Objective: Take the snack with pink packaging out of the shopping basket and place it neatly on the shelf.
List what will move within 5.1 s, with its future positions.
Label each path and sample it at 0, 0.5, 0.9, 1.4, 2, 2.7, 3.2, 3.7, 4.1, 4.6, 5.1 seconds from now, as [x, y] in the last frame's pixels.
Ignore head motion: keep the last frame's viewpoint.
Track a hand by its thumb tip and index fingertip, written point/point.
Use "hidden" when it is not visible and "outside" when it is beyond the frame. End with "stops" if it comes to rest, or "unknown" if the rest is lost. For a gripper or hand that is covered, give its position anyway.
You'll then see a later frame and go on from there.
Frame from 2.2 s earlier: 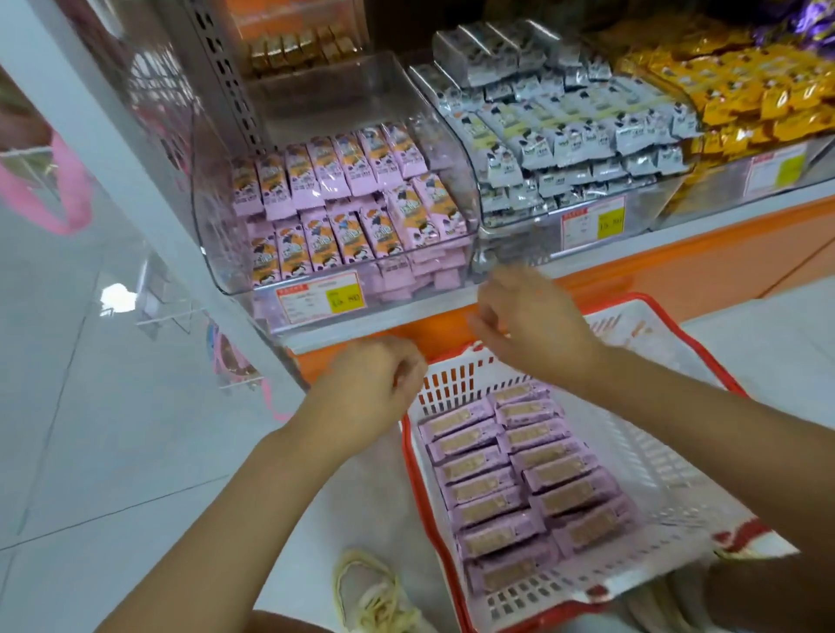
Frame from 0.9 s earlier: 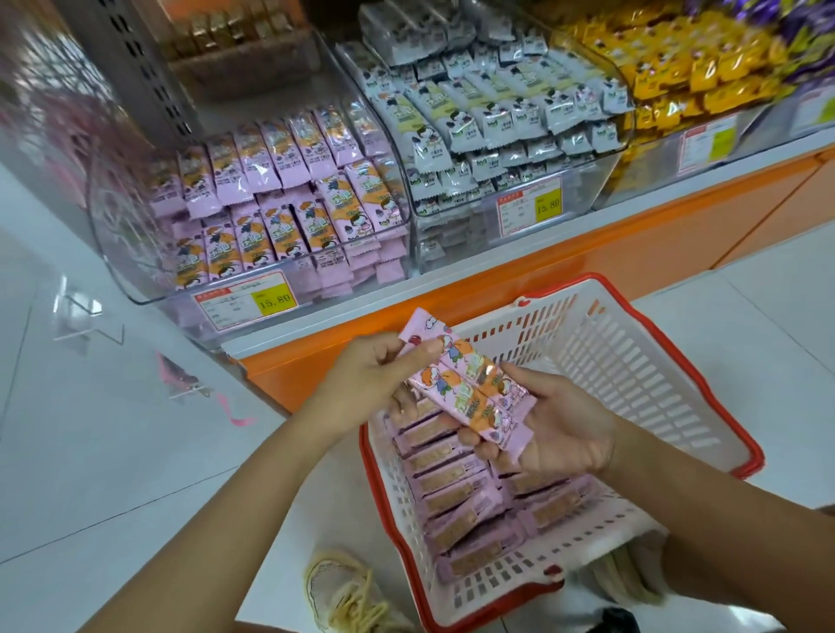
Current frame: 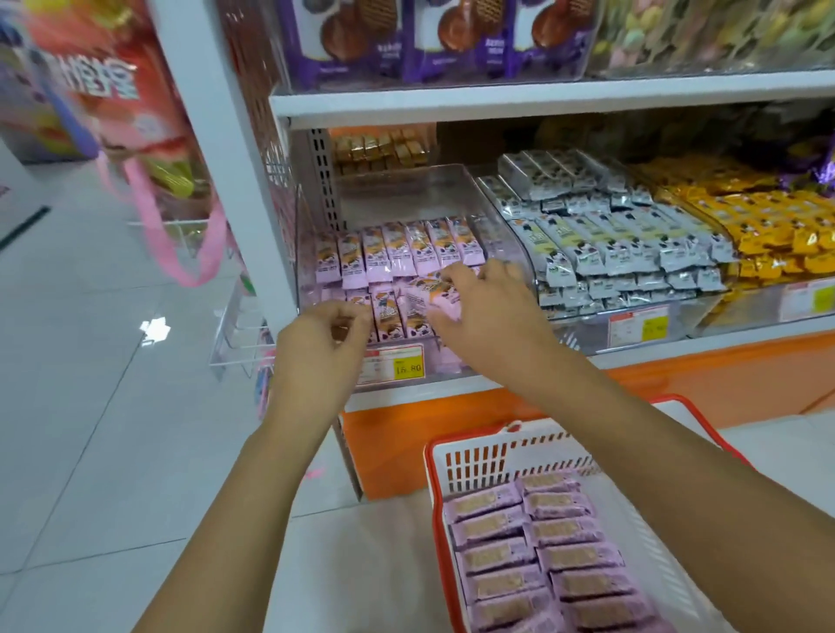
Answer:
pair of pink snack packs: hidden hidden hidden hidden hidden hidden [531, 601] [541, 476] [428, 387] [369, 304] [365, 294]
left hand: [363, 308]/[372, 315] [357, 326]/[359, 330] [377, 333]/[379, 343] [474, 526]/[458, 518] [484, 547]/[455, 547] [477, 548]/[457, 552] [495, 549]/[473, 512] [534, 429]/[530, 447] [408, 328]/[386, 379] [321, 319]/[329, 329] [322, 342]/[326, 316]
right hand: [430, 303]/[444, 264] [394, 297]/[424, 264] [401, 306]/[403, 294] outside/[519, 573] outside/[493, 627] outside/[498, 606] [546, 627]/[528, 581] [582, 465]/[522, 460] [424, 463]/[440, 351] [369, 314]/[380, 271] [342, 317]/[378, 260]

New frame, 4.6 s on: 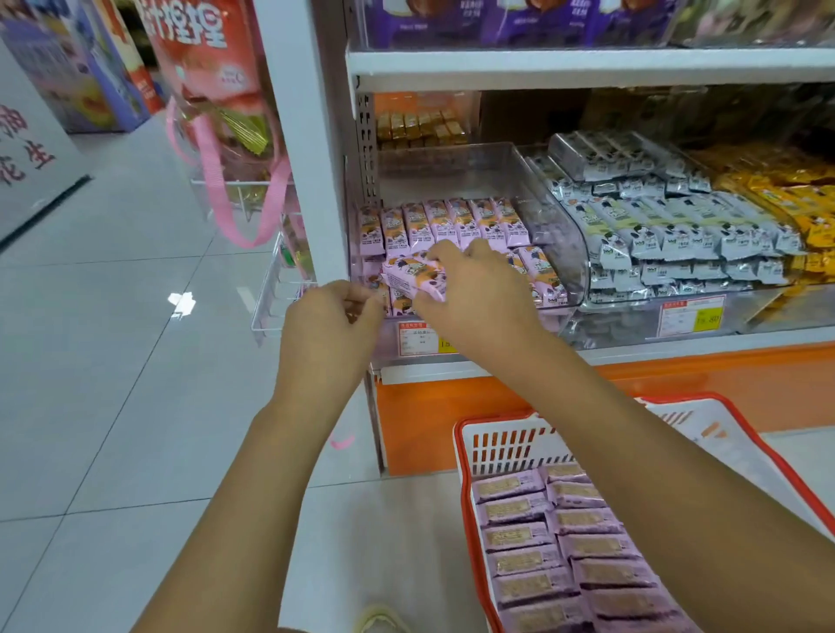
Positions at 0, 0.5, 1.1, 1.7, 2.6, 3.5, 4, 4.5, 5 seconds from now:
pair of pink snack packs: hidden hidden hidden hidden hidden [577, 471] [542, 376] [462, 340] [415, 236]
left hand: [375, 286]/[380, 297] [373, 310]/[376, 285] [379, 306]/[384, 292] [524, 423]/[497, 444] [513, 538]/[496, 546] [581, 464]/[581, 449] [536, 367]/[528, 352] [465, 312]/[438, 299] [345, 289]/[351, 293]
right hand: [419, 285]/[431, 244] [387, 289]/[424, 235] [396, 286]/[402, 258] [564, 490]/[569, 477] [668, 611]/[662, 612] [597, 488]/[565, 443] [568, 376]/[566, 346] [494, 332]/[477, 279] [391, 221]/[404, 236]

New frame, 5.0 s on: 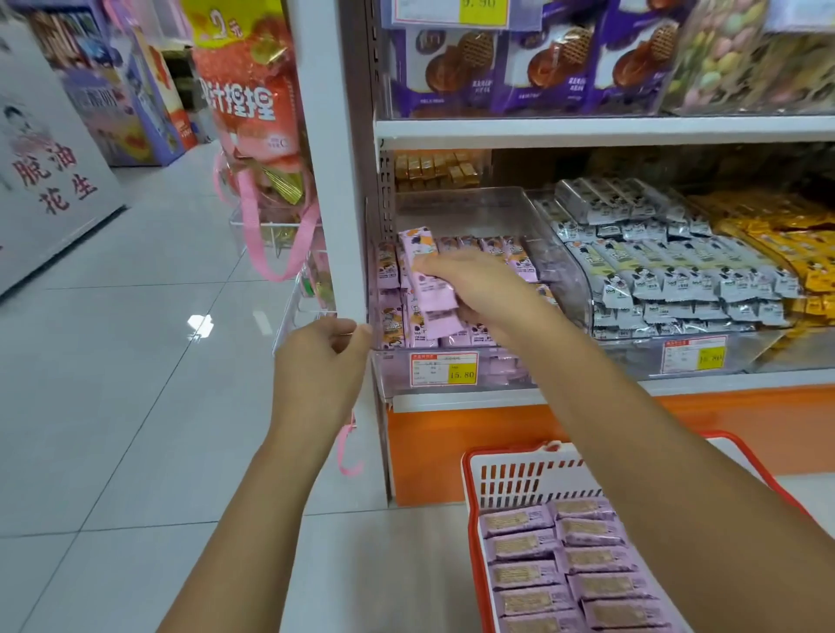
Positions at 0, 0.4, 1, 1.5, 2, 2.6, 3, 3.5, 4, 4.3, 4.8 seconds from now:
pair of pink snack packs: [428, 274] [384, 294] [388, 315] [388, 305] stops
pair of pink snack packs: hidden hidden hidden hidden hidden [528, 604] [555, 601] [565, 457] [481, 328] [448, 237] [399, 256]
left hand: [362, 322]/[368, 326] [365, 327]/[365, 316] [368, 331]/[362, 315] [407, 366]/[407, 391] [509, 540]/[493, 556] [499, 538]/[476, 552] [518, 538]/[500, 488] [560, 424]/[552, 429] [441, 297]/[459, 331] [374, 316]/[381, 326] [376, 330]/[388, 329]
right hand: [407, 261]/[418, 273] [384, 286]/[384, 306] [381, 344]/[372, 301] [462, 336]/[484, 360] outside/[540, 570] [571, 631]/[533, 577] [572, 582]/[553, 576] [604, 449]/[549, 467] [486, 372]/[487, 286] [448, 247]/[472, 247] [376, 231]/[398, 237]

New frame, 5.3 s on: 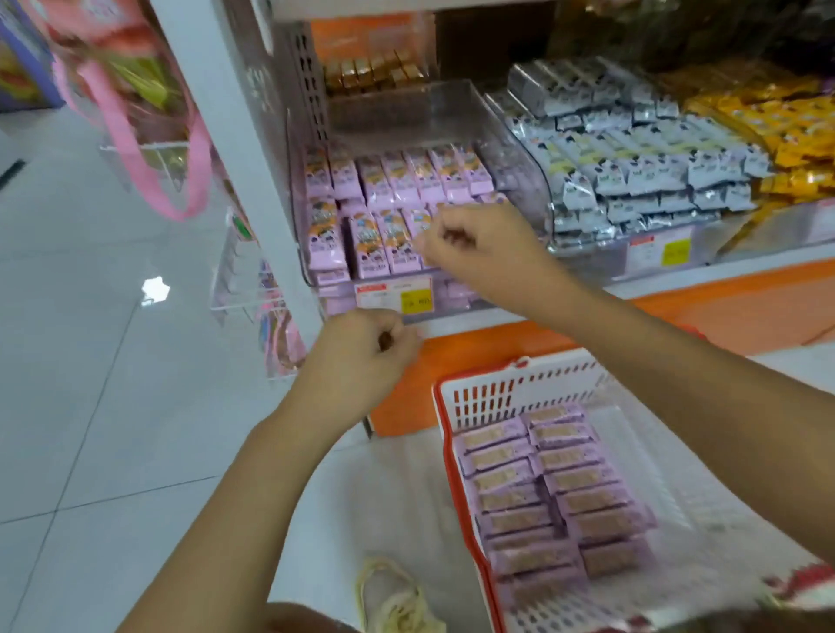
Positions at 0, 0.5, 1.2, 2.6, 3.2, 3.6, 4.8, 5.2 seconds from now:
pair of pink snack packs: hidden hidden [508, 514] [539, 486] [533, 351] [480, 293] [375, 159] [379, 163]
left hand: [417, 326]/[405, 358] [495, 501]/[468, 506] [497, 485]/[476, 486] [506, 465]/[480, 424] [513, 314]/[495, 314] [443, 257]/[437, 285] [313, 255]/[320, 240] [385, 276]/[381, 307]
right hand: [418, 237]/[445, 266] [558, 562]/[528, 512] [546, 561]/[513, 524] [545, 481]/[539, 492] [545, 332]/[484, 343] [530, 255]/[474, 271] [359, 161]/[383, 149] [436, 202]/[446, 226]

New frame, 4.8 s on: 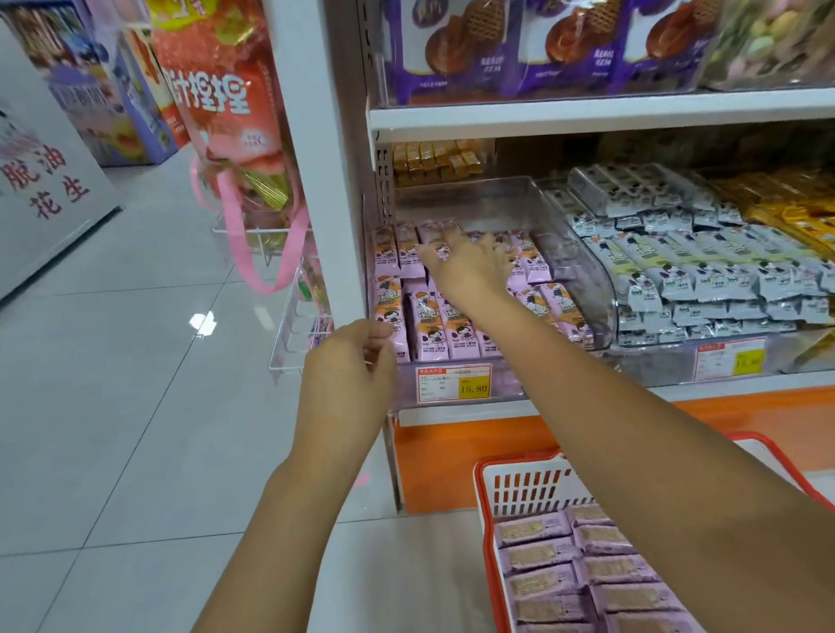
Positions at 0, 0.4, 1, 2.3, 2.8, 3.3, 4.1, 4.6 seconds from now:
pair of pink snack packs: hidden hidden hidden [576, 427] [521, 256] [485, 238] [491, 247] [491, 247]
left hand: [382, 336]/[389, 321] [450, 366]/[443, 395] [509, 566]/[491, 556] [582, 408]/[572, 420] [478, 314]/[480, 329] [445, 342]/[453, 332] [578, 554]/[564, 553] [544, 566]/[529, 568]
right hand: [426, 245]/[447, 234] [503, 296]/[511, 320] [565, 587]/[558, 520] [656, 439]/[597, 425] [522, 289]/[533, 224] [475, 224]/[496, 223] [669, 596]/[654, 574] outside/[646, 587]

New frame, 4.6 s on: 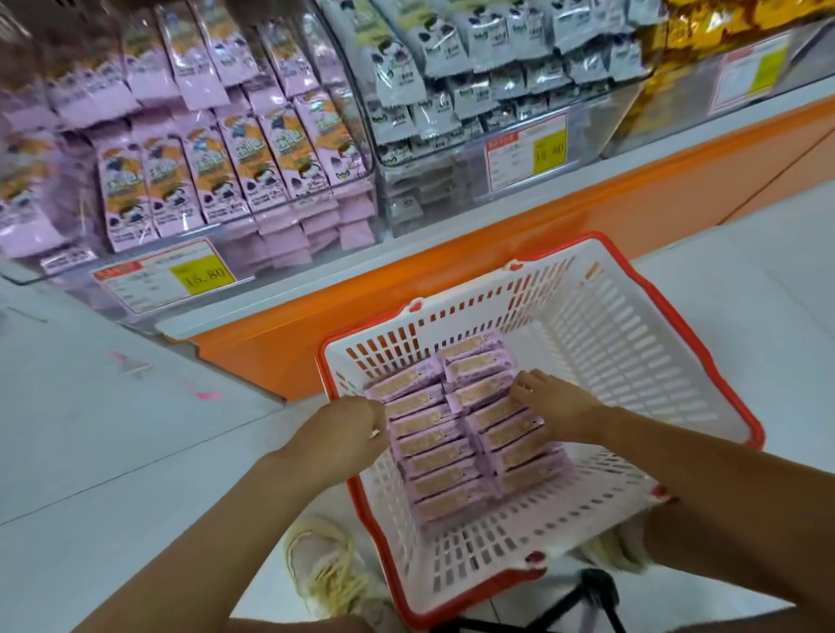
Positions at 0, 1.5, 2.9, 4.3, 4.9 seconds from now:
pair of pink snack packs: hidden [412, 371] outside outside outside
pink snack pack: hidden hidden hidden [482, 390] [466, 413]
left hand: [391, 422]/[382, 426] [396, 356]/[398, 360] [149, 210]/[194, 217] [377, 413]/[364, 398] [371, 414]/[361, 395]
right hand: [520, 443]/[508, 395] [415, 373]/[415, 331] outside [505, 408]/[484, 362] [454, 419]/[459, 418]

